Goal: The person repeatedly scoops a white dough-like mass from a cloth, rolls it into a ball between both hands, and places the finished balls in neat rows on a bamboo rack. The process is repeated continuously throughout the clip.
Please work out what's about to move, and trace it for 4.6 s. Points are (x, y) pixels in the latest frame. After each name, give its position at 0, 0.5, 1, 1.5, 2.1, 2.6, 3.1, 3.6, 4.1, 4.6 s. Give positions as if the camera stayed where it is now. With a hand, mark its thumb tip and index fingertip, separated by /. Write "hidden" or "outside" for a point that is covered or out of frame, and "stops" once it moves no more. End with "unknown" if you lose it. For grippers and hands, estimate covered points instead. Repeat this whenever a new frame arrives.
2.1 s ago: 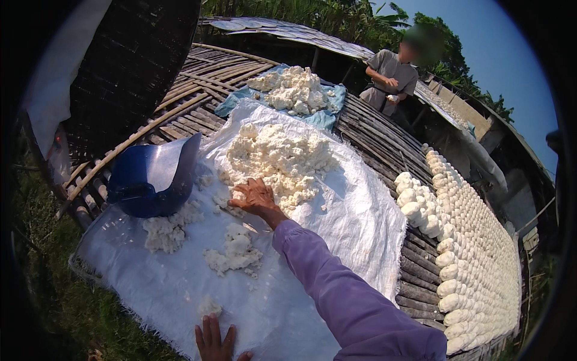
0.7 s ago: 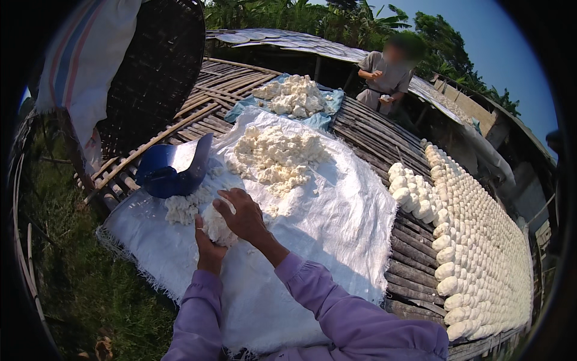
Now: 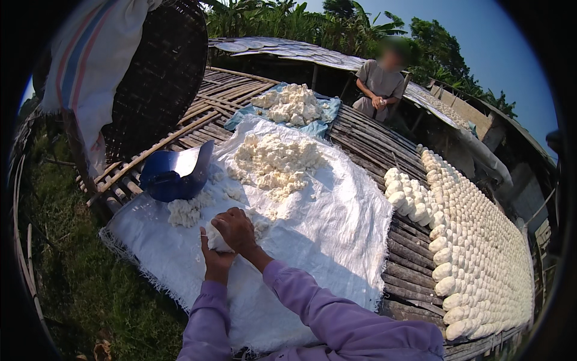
white dough ball: (221, 236) (220, 233) (218, 228) (214, 232) (217, 238) (207, 229) (231, 246) (311, 269) (383, 287) (416, 289)
left hand: (201, 230)/(218, 222) (198, 224)/(217, 217) (198, 217)/(219, 211) (194, 223)/(212, 216) (196, 229)/(213, 222) (182, 223)/(207, 213) (200, 235)/(228, 222) (271, 256)/(300, 242) (349, 279)/(368, 266) (385, 280)/(396, 271)
right hand: (217, 222)/(221, 219) (229, 189)/(230, 193) (225, 209)/(227, 200) (219, 218)/(217, 211) (232, 203)/(232, 202) (211, 215)/(209, 205) (239, 232)/(234, 218) (334, 257)/(322, 245) (396, 281)/(386, 268) (432, 284)/(419, 271)

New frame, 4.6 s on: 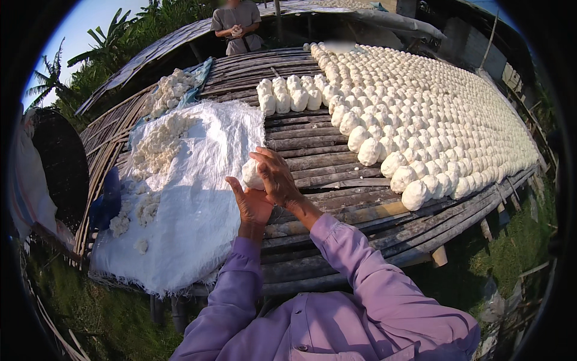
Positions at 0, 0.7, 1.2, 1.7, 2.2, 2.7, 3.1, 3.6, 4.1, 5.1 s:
white dough ball: (256, 174) (246, 177) (227, 168) (229, 152) (265, 132) (329, 110) (320, 107) stops
handful of crumbly white dough: hidden hidden hidden hidden hidden hidden hidden hidden (177, 156) (163, 164)
left hand: (223, 182)/(257, 167) (225, 170)/(251, 164) (210, 163)/(233, 156) (212, 150)/(234, 144) (230, 137)/(253, 137) (187, 181)/(194, 180) (182, 203)/(175, 199) (179, 260)/(165, 246) (179, 264)/(169, 248) (179, 261)/(169, 248)
right hand: (261, 160)/(257, 155) (252, 150)/(254, 144) (223, 152)/(229, 147) (231, 137)/(236, 130) (267, 135)/(273, 126) (321, 110)/(340, 105) (292, 115)/(302, 107) (170, 168)/(175, 155) (168, 164)/(175, 148) (150, 169)/(157, 161)

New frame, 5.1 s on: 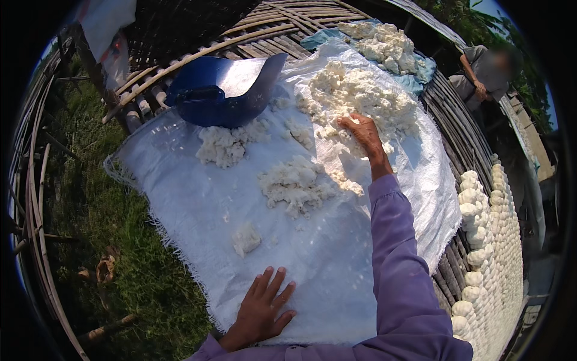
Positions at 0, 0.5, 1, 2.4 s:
handful of crumbly white dough: (353, 134) (342, 124) (334, 142) (285, 188)
left hand: (293, 314)/(294, 286) (294, 315)/(295, 287) (294, 314)/(296, 286) (257, 156)/(289, 152)
right hand: (336, 121)/(345, 116) (332, 101)/(332, 95) (318, 127)/(328, 117) (295, 141)/(294, 136)

